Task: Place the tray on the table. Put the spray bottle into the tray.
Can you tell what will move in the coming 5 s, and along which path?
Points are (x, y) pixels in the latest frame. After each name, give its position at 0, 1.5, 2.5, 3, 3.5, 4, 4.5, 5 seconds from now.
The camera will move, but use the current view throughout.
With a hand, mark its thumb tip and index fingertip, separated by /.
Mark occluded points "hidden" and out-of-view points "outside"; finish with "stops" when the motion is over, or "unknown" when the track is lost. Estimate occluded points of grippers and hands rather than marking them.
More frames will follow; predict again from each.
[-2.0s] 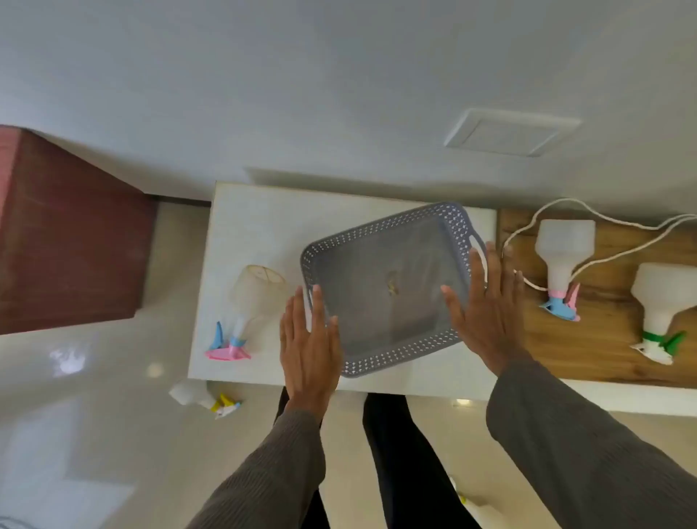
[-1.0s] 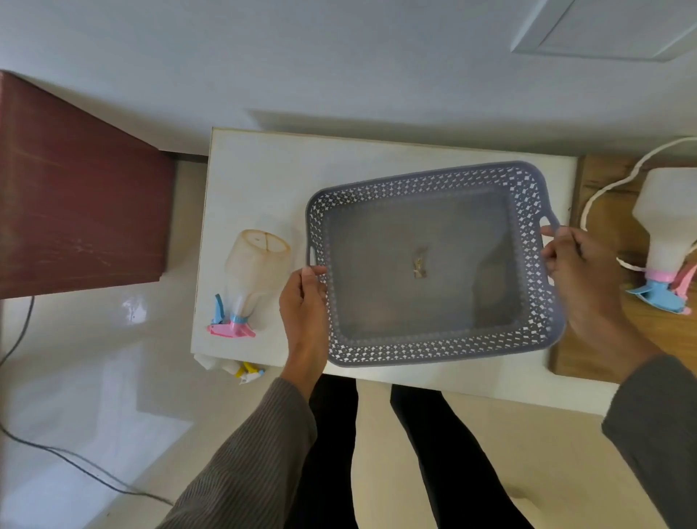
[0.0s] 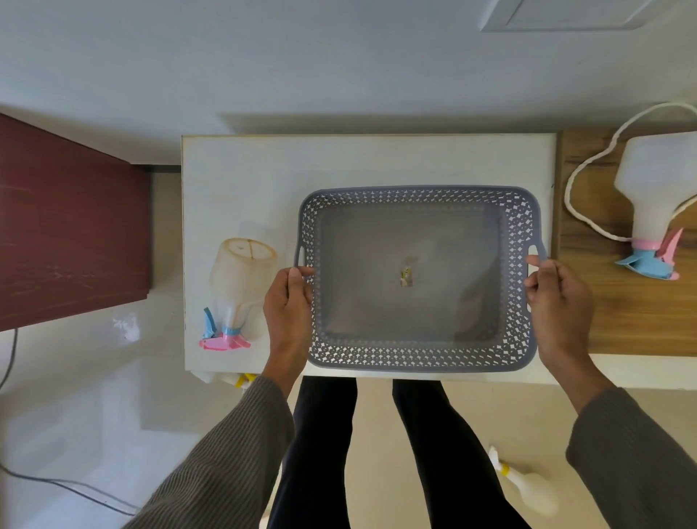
spray bottle with pink head and blue trigger: (240, 288) (125, 218) (337, 227) stops
spray bottle with blue head and pink trigger: (657, 196) (657, 196) (657, 196) (657, 196) (657, 196) (657, 196) (662, 193) outside
left hand: (290, 270)/(313, 273) (125, 287)/(48, 222) (346, 257)/(320, 209) (343, 257)/(325, 213) (358, 319)/(341, 281) (662, 206)/outside (648, 193)/outside outside/(672, 116)
right hand: (547, 264)/(524, 261) (233, 191)/(257, 189) (332, 240)/(340, 211) (331, 244)/(342, 215) (433, 260)/(461, 230) (616, 274)/(681, 258) (676, 288)/outside outside

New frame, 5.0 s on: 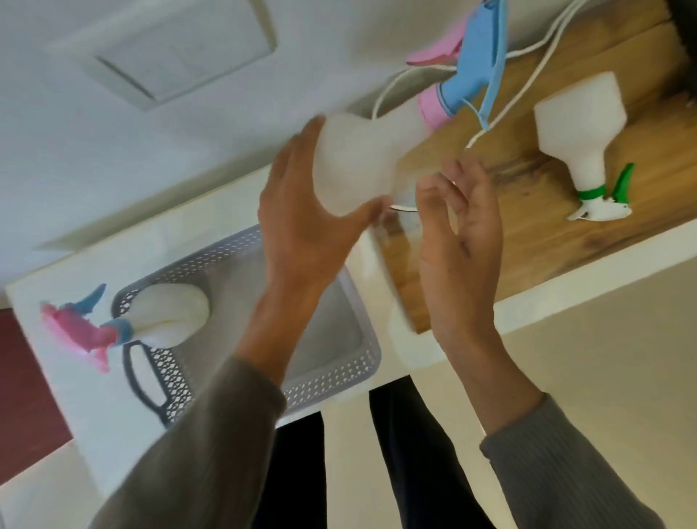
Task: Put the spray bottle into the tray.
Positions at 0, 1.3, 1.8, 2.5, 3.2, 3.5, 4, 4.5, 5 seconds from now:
spray bottle with blue head and pink trigger: (387, 140) (252, 279) (239, 279) stops
spray bottle with green collar and trigger: (584, 139) (584, 139) (584, 139) (584, 139) (568, 135) (553, 140) (388, 303) (318, 307) (312, 257)
left hand: (392, 199)/(317, 122) (243, 312)/(208, 268) (248, 319)/(200, 277) (513, 258)/(513, 215) (578, 128)/(647, 105) (558, 173)/(586, 103) (391, 368)/(342, 294) (310, 363)/(257, 306) (307, 300)/(272, 256)
right hand: (427, 181)/(460, 154) (194, 302)/(205, 274) (213, 321)/(245, 266) (511, 276)/(565, 249) (579, 242)/(635, 223) (596, 225)/(644, 203) (400, 319)/(400, 298) (269, 361)/(282, 329) (279, 285)/(288, 258)

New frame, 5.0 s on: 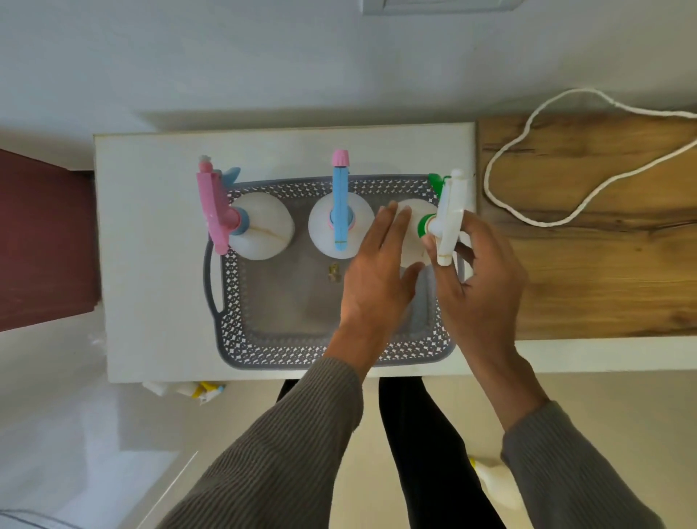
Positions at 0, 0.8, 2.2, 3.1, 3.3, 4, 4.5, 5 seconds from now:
spray bottle with all-white head and yellow collar: (495, 481) (495, 481) (495, 481) (473, 486) (464, 511) outside (241, 345) (252, 321)
left hand: (415, 266)/(402, 210) (416, 254)/(390, 198) outside/(522, 513) (466, 490)/(470, 454) (466, 522)/(458, 466) outside/(303, 471) (266, 377)/(226, 320) (264, 345)/(234, 302)
right hand: (430, 237)/(445, 215) (421, 236)/(443, 198) outside (467, 485)/(471, 476) (464, 500)/(468, 480) outside (207, 377)/(232, 340) (234, 348)/(253, 315)

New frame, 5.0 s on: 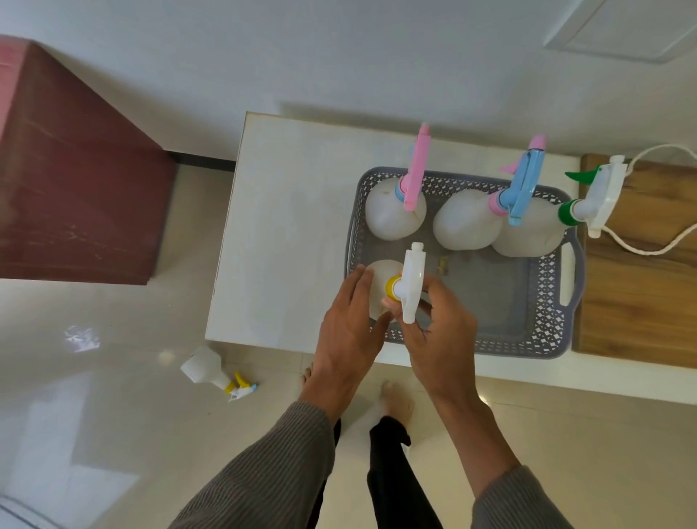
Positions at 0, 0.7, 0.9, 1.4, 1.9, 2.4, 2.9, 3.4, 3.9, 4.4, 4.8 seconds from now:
spray bottle with yellow trigger and blue nozzle: (213, 372) (213, 372) (213, 372) (213, 372) (213, 372) (213, 372) (210, 388) (220, 491) (484, 424) (487, 293) (461, 298)
left hand: (392, 315)/(368, 271) (384, 332)/(352, 281) (343, 373)/(309, 328) (174, 486)/(152, 454) (159, 430)/(149, 403) (190, 382)/(216, 352) (187, 418)/(179, 378) outside/(193, 468) (489, 489)/(466, 408) (503, 327)/(492, 284) (477, 326)/(471, 289)
right hand: (388, 304)/(408, 277) (383, 333)/(433, 278) (389, 376)/(426, 322) (257, 477)/(274, 414) (199, 434)/(219, 390) (222, 408)/(238, 371) (212, 409)/(240, 373) (179, 504)/(205, 462) (515, 478)/(530, 431) (522, 307)/(536, 283) (491, 310)/(502, 286)

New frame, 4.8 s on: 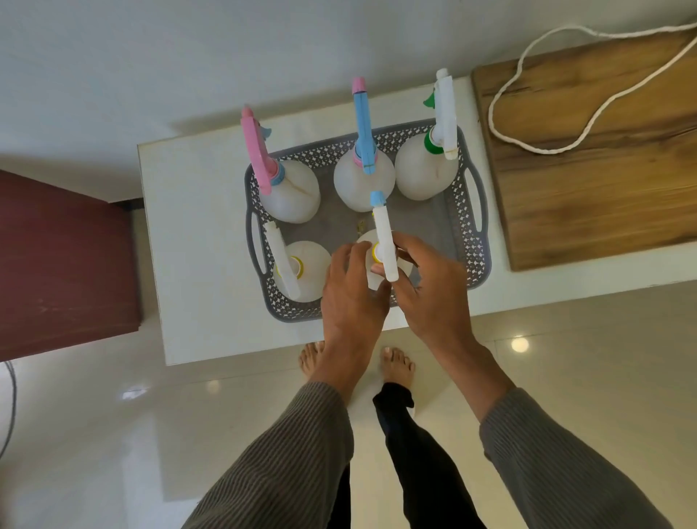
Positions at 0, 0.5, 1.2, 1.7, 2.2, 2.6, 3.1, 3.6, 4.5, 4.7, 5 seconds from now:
spray bottle with yellow collar and yellow nozzle: outside outside outside outside outside outside outside outside (505, 248) (484, 226) (457, 233)
left hand: (389, 279)/(372, 246) (390, 291)/(370, 248) (430, 492)/(437, 442) outside outside outside outside outside (512, 298)/(482, 220) (491, 256)/(456, 202) (461, 256)/(436, 215)
right hand: (378, 261)/(386, 235) (386, 269)/(409, 230) (445, 469)/(493, 463) outside outside outside outside outside (510, 260)/(534, 228) (496, 235)/(512, 205) (469, 242)/(475, 217)

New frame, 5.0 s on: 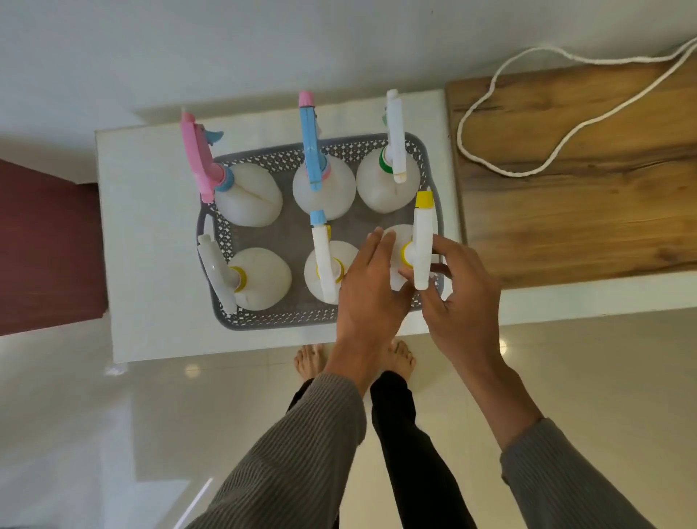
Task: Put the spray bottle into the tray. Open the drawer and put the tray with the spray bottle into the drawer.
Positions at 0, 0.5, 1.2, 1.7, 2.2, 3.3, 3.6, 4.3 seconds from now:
white drawer: hidden hidden hidden hidden hidden (301, 356) (301, 363) (301, 403)
left hand: (412, 277)/(391, 232) (404, 281)/(385, 238) (312, 382)/(309, 353) (131, 373)/(101, 349) (142, 384)/(120, 349) (165, 408)/(127, 381) (227, 436)/(214, 396) (289, 518)/(264, 460)
right hand: (414, 267)/(423, 241) (400, 269)/(416, 242) (391, 338)/(427, 303) (303, 402)/(323, 375) (285, 405)/(305, 367) (307, 417)/(320, 366) (313, 440)/(321, 388) outside/(329, 468)

